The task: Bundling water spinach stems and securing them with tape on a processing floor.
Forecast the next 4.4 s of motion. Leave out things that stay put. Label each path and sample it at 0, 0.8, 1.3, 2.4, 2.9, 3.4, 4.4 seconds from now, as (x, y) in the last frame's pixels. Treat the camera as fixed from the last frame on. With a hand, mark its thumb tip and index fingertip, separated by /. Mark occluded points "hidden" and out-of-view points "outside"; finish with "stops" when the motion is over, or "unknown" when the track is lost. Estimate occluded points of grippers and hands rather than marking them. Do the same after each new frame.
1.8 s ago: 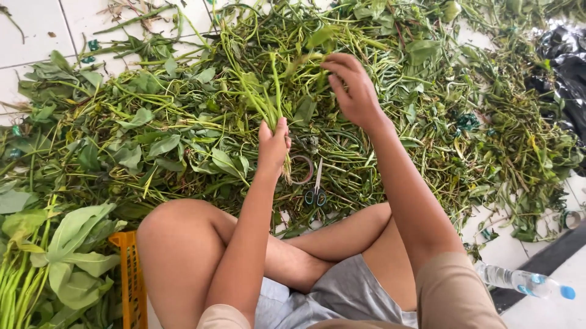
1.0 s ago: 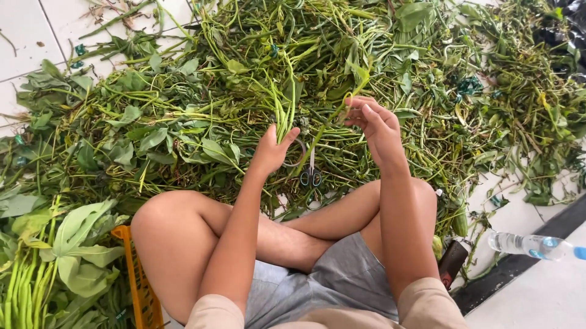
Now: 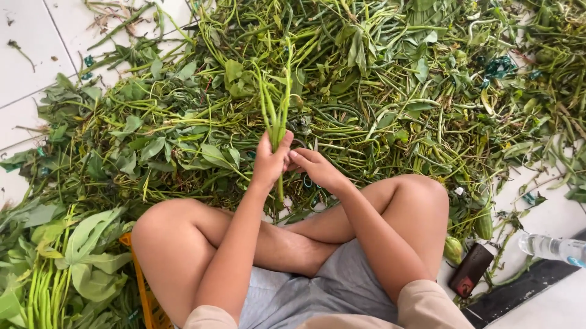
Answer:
bundle of water spinach stems: (277, 123) (251, 114) (253, 112) (293, 133) (255, 121) (238, 121) (282, 133)
roll of green tape: (291, 158) (291, 158) (291, 158) hidden (288, 158) (282, 141) (294, 150)
left hand: (290, 130)/(289, 136) (264, 122)/(265, 126) (266, 120)/(267, 121) (306, 146)/(301, 149) (267, 126)/(267, 129) (255, 128)/(254, 135) (297, 157)/(288, 145)
right hand: (291, 152)/(283, 157) (314, 92)/(313, 75) (310, 89)/(305, 72) (328, 132)/(310, 133) (284, 174)/(289, 170) (288, 161)/(292, 153) (301, 142)/(304, 143)

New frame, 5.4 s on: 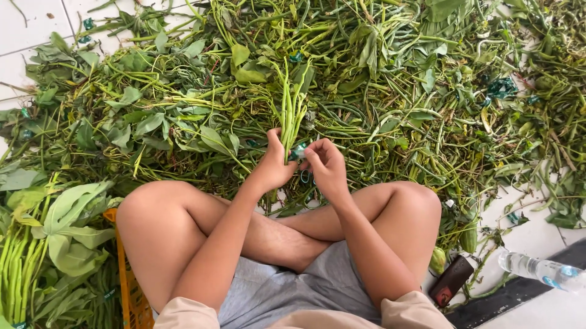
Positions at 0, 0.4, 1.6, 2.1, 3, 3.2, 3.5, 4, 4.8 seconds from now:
bundle of water spinach stems: (289, 123) (300, 125) (308, 125) (307, 120) (311, 126) (310, 123) (309, 119) (292, 127) (280, 116)
roll of green tape: (299, 151) (300, 157) hidden hidden hidden (273, 150) (275, 142) (280, 136) (291, 147)
left hand: (291, 161)/(282, 133) (297, 164)/(287, 141) (297, 167)/(289, 145) (298, 157)/(291, 148) (298, 159)/(287, 156) (300, 159)/(290, 157) (295, 163)/(288, 161) (285, 152)/(275, 155) (282, 134)/(276, 140)
right hand: (307, 151)/(307, 152) (301, 150)/(299, 154) (297, 145)/(293, 144) (296, 138)/(281, 136) (289, 147)/(279, 154) (283, 147)/(277, 146) (274, 137)/(272, 127) (289, 128)/(289, 122) (300, 138)/(292, 146)

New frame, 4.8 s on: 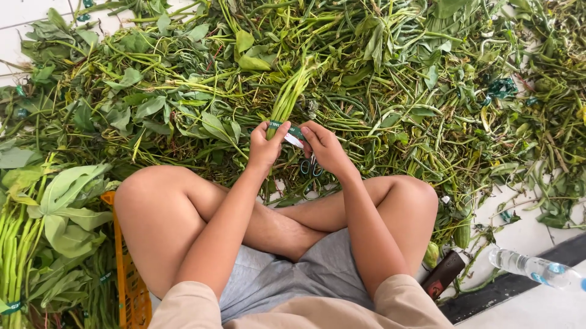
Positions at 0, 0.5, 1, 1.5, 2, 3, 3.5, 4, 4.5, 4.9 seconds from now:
bundle of water spinach stems: (286, 105) (281, 109) (285, 108) (283, 108) (284, 110) (286, 110) (285, 107) (281, 102) (311, 125) (382, 153)
small scissors: (311, 163) (311, 163) (322, 159) (361, 143) (302, 170) (294, 164) (293, 166) (302, 162) (306, 165) (289, 163)
left hand: (287, 123)/(281, 129) (290, 132)/(279, 139) (294, 133)/(285, 142) (289, 127)/(285, 140) (284, 125)/(281, 138) (285, 126)/(283, 138) (287, 124)/(282, 135) (286, 119)/(281, 126) (312, 145)/(316, 150) (358, 180)/(367, 156)
right hand: (306, 128)/(297, 136) (317, 141)/(322, 144) (314, 168)/(329, 174) (358, 162)/(369, 160) (308, 167)/(299, 188) (296, 158)/(289, 177) (295, 163)/(290, 180) (299, 165)/(297, 179) (309, 170)/(310, 169) (361, 175)/(354, 168)

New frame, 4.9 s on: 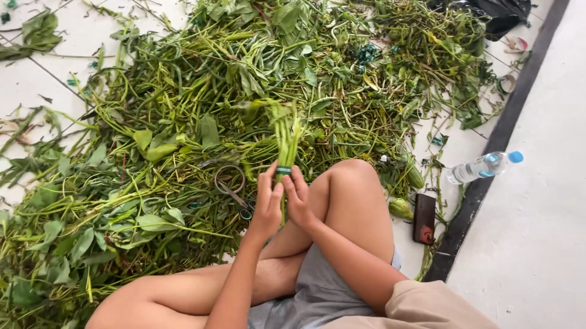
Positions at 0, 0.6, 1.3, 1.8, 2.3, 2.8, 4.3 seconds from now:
bundle of water spinach stems: (287, 151) (288, 152) (250, 170) (183, 198) outside outside outside
left hand: (278, 183)/(277, 159) (281, 188)/(275, 166) (247, 199)/(255, 183) (214, 222)/(204, 207) outside outside (211, 174)/(216, 163)
right hand: (283, 176)/(276, 174) (288, 176)/(282, 174) (258, 195)/(259, 207) (222, 219)/(213, 217) (215, 253)/(190, 245) (214, 248)/(202, 243) (253, 143)/(245, 136)

